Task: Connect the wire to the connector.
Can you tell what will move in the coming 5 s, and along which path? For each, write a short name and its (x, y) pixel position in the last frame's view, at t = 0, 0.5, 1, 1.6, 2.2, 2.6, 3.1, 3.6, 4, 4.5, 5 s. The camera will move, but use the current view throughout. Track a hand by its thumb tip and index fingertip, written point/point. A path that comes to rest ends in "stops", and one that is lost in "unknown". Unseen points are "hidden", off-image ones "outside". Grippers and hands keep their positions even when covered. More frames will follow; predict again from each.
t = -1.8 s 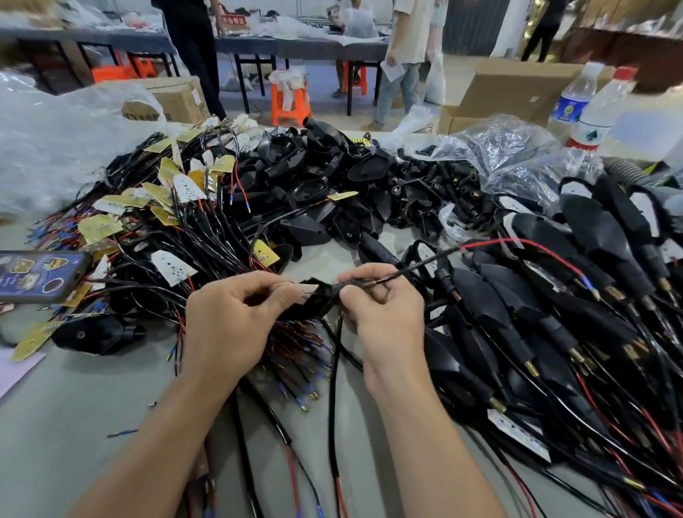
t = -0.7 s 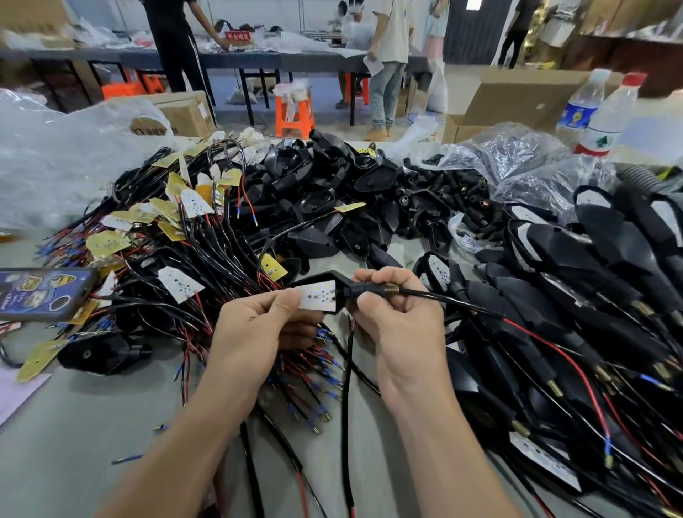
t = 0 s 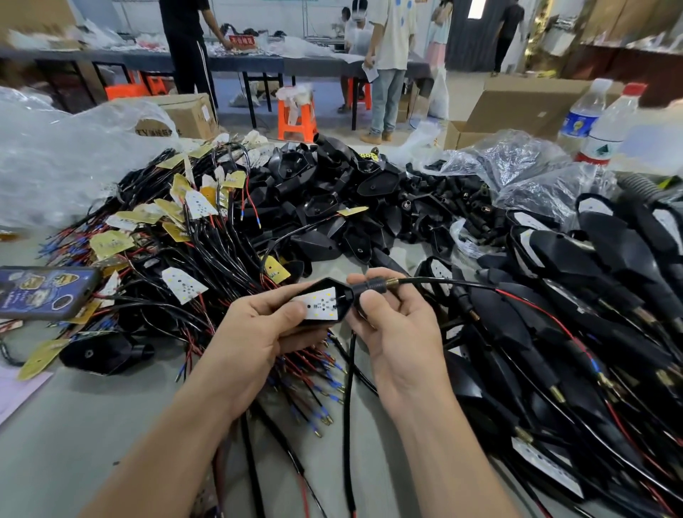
black turn signal assembly with white LED board and cable: (326, 302) (325, 308) (304, 301) (396, 262) (621, 198) (646, 227) (639, 226) stops
black plastic turn signal housing: hidden hidden hidden hidden hidden hidden hidden hidden (358, 236) (355, 251) (323, 251)
white and yellow LED board with black cable: (352, 210) (352, 210) (352, 210) (352, 210) (352, 210) (352, 210) (352, 210) (352, 210) (352, 210) (411, 197) (404, 220)
left hand: (304, 304)/(323, 286) (324, 317)/(332, 287) (302, 304)/(298, 292) (387, 259)/(408, 246) (603, 200)/(607, 171) (608, 278)/(596, 197) (490, 264)/(504, 216) (291, 293)/(295, 264) (284, 277)/(274, 236) (293, 201)/(298, 189) (324, 266)/(335, 276)
right hand: (360, 300)/(363, 278) (356, 302)/(356, 277) (373, 283)/(357, 263) (486, 242)/(472, 239) outside outside/(682, 251) (534, 270)/(521, 207) (385, 287)/(379, 261) (379, 247)/(371, 209) (381, 257)/(371, 256) (344, 276)/(342, 261)

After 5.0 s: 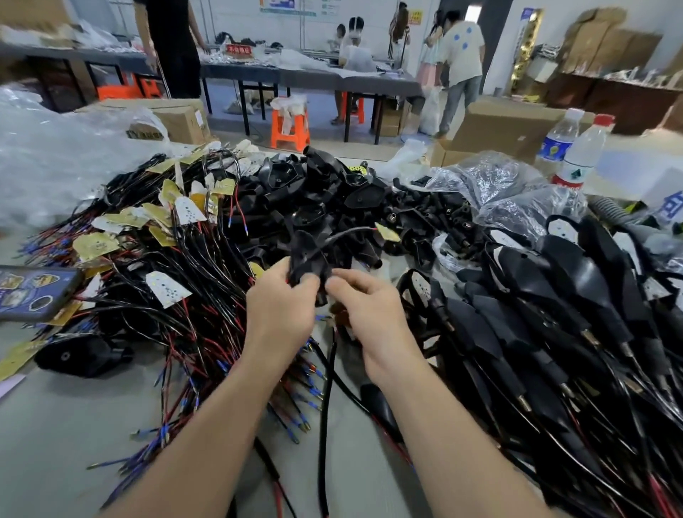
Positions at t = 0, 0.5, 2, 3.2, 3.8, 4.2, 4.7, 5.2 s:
black plastic turn signal housing: (307, 260) (343, 287) (339, 282) (338, 284) (354, 245) (363, 264) (425, 237) (408, 238)
white and yellow LED board with black cable: (387, 233) (507, 193) (485, 243) (479, 246) (480, 247) (471, 239) (377, 238) (409, 287)
left hand: (308, 274)/(318, 284) (330, 286)/(332, 302) (340, 282)/(338, 267) (337, 298)/(358, 287) (297, 279)/(321, 278) (329, 281)/(348, 279) (307, 283)/(320, 294) (329, 297)/(328, 314)
right hand: (327, 285)/(326, 270) (388, 213)/(385, 219) (364, 255)/(363, 251) (331, 264)/(347, 263) (358, 252)/(355, 230) (358, 264)/(348, 258) (435, 226)/(425, 223) (408, 219)/(386, 220)

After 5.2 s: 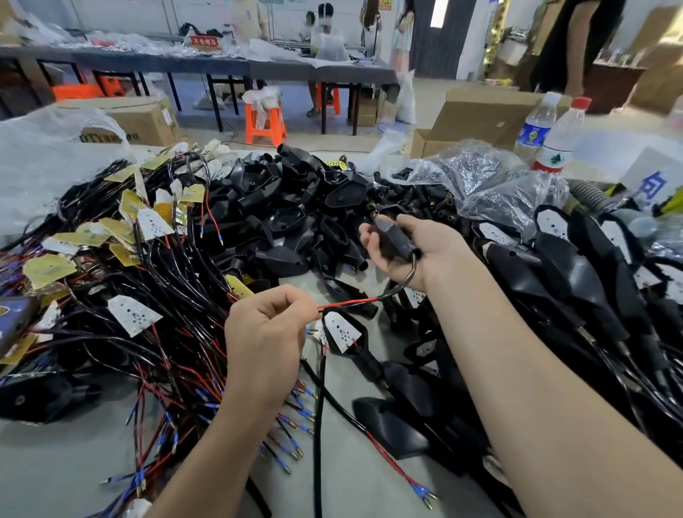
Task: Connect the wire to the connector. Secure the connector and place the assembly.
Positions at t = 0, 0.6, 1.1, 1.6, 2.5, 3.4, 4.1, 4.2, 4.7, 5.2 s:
black plastic turn signal housing: (393, 238) (328, 271) (314, 281) (307, 276) (275, 281) (329, 329) (337, 439) (356, 475) (381, 492) (381, 492)
white and yellow LED board with black cable: (397, 288) (347, 205) (361, 223) (313, 254) (280, 278) (331, 326) (297, 312) (284, 328) (385, 482) (394, 490)
left hand: (313, 313)/(313, 330) (324, 286)/(339, 286) (327, 291)/(335, 273) (323, 292)/(317, 270) (288, 288)/(294, 280) (344, 320)/(346, 306) (281, 274)/(295, 277) (266, 271)/(281, 268) (264, 285)/(268, 272) (294, 291)/(304, 283)
right hand: (391, 218)/(369, 220) (322, 234)/(307, 242) (342, 258)/(319, 253) (327, 277)/(344, 307) (312, 333)/(308, 298) (350, 241)/(323, 238) (307, 341)/(307, 324) (303, 373)/(297, 358) (354, 292)/(331, 290) (367, 256)/(360, 259)

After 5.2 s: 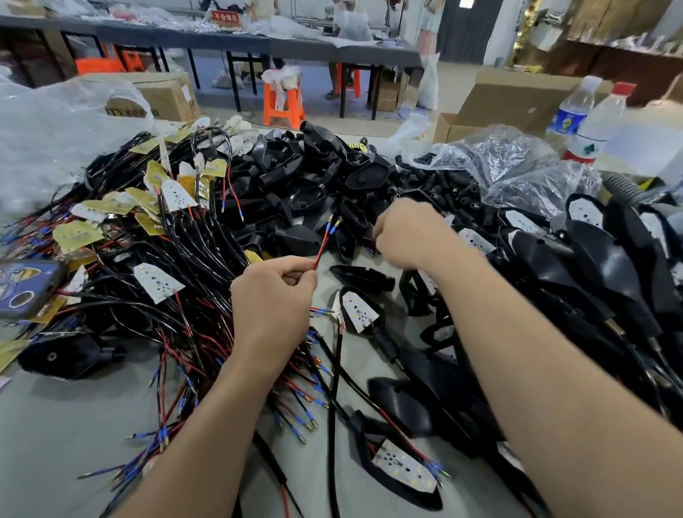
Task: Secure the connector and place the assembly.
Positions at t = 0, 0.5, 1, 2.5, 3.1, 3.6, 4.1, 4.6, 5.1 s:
white and yellow LED board with black cable: (404, 467) (416, 475) (418, 475) (399, 470) (402, 472) (405, 470) stops
black connector stem with brass thread: hidden hidden hidden (363, 249) (355, 251) (374, 245) (367, 255) (354, 262) (362, 260)
left hand: (313, 268)/(323, 261) (309, 269)/(323, 256) (317, 271)/(330, 268) (330, 282)/(335, 280) (331, 272)/(336, 276) (327, 267)/(333, 271) (331, 274)/(337, 272) (342, 273)/(317, 234) (339, 280)/(342, 277)
right hand: (387, 238)/(379, 241) (446, 232)/(453, 239) (436, 231)/(444, 232) (368, 251)/(366, 234) (358, 255)/(354, 237) (379, 244)/(376, 226) (366, 255)/(359, 238) (339, 271)/(344, 246) (342, 269)/(351, 251)

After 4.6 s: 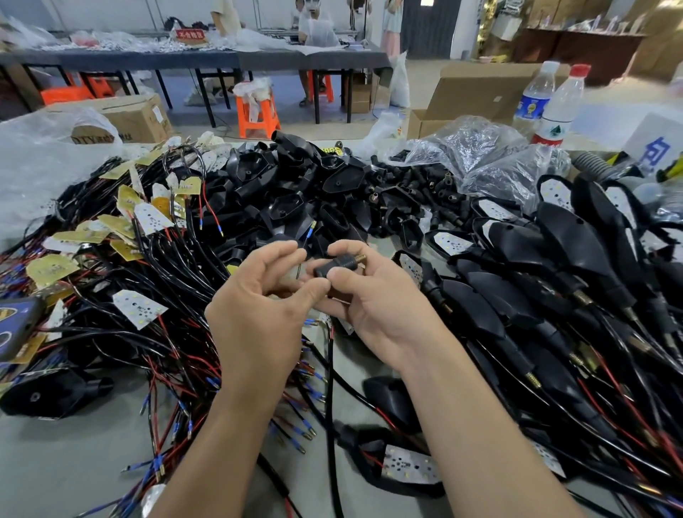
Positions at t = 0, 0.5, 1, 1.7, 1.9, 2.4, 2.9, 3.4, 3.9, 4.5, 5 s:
black plastic turn signal housing: (397, 462) (397, 462) (397, 462) (397, 462) (397, 462) (397, 462) (397, 462) (397, 462) (403, 476) (404, 477) (396, 485)
white and yellow LED board with black cable: (411, 466) (411, 469) (415, 471) (413, 477) (412, 477) (412, 476) (413, 476) (411, 474) (414, 485) (417, 489) (415, 499)
black connector stem with brass thread: (337, 266) (345, 263) (350, 275) (359, 265) (356, 266) (352, 263) (348, 263) (348, 259) (342, 266) (333, 270) (341, 267)
left hand: (327, 278)/(298, 241) (325, 285)/(327, 282) (320, 264)/(321, 257) (316, 283)/(329, 278) (313, 275)/(322, 275) (310, 273)/(312, 263) (319, 276)/(323, 268) (310, 266)/(316, 256) (313, 275)/(327, 280) (318, 278)/(318, 273) (330, 284)/(333, 290)
right hand: (324, 276)/(326, 251) (327, 274)/(333, 255) (349, 259)/(333, 266) (374, 249)/(345, 253) (371, 247)/(342, 254) (366, 248)/(340, 252) (362, 246)/(333, 256) (363, 244)/(340, 253) (354, 246)/(342, 256) (347, 246)/(331, 259) (335, 261)/(325, 262)

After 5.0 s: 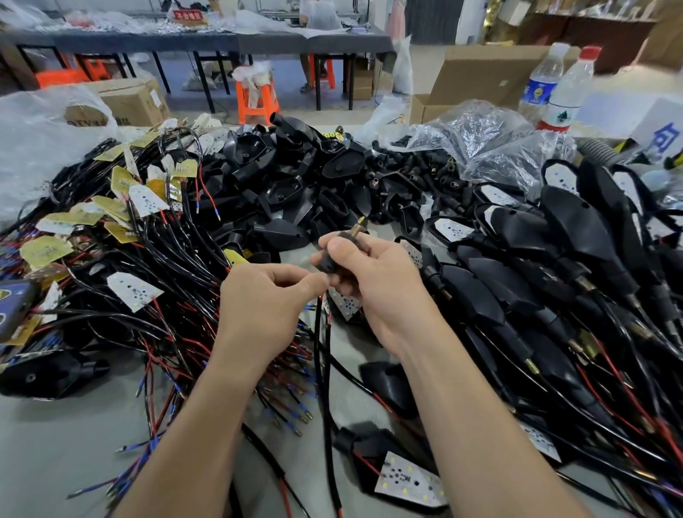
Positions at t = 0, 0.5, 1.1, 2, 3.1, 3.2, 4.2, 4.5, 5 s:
black plastic turn signal housing: (391, 467) (389, 461) (397, 458) (375, 411) (307, 311) (307, 301) (303, 294) (301, 273) (305, 266)
white and yellow LED board with black cable: (410, 481) (410, 477) (416, 464) (380, 412) (307, 308) (300, 300) (288, 279) (284, 272) (304, 265)
black connector stem with brass thread: (339, 251) (334, 254) (337, 261) (371, 282) (346, 256) (348, 253) (333, 267) (339, 254) (339, 249)
left hand: (328, 268)/(330, 274) (317, 262)/(321, 255) (338, 267)/(338, 254) (375, 297)/(375, 326) (320, 267)/(327, 256) (317, 273)/(324, 265) (296, 272)/(313, 269) (309, 264)/(306, 249) (300, 253)/(303, 254)
right hand: (333, 244)/(323, 246) (331, 240)/(319, 245) (331, 248)/(318, 252) (388, 141)/(374, 147) (350, 240)/(346, 245) (353, 236)/(354, 242) (336, 262)/(348, 256) (334, 251)/(341, 244) (340, 243)/(347, 238)

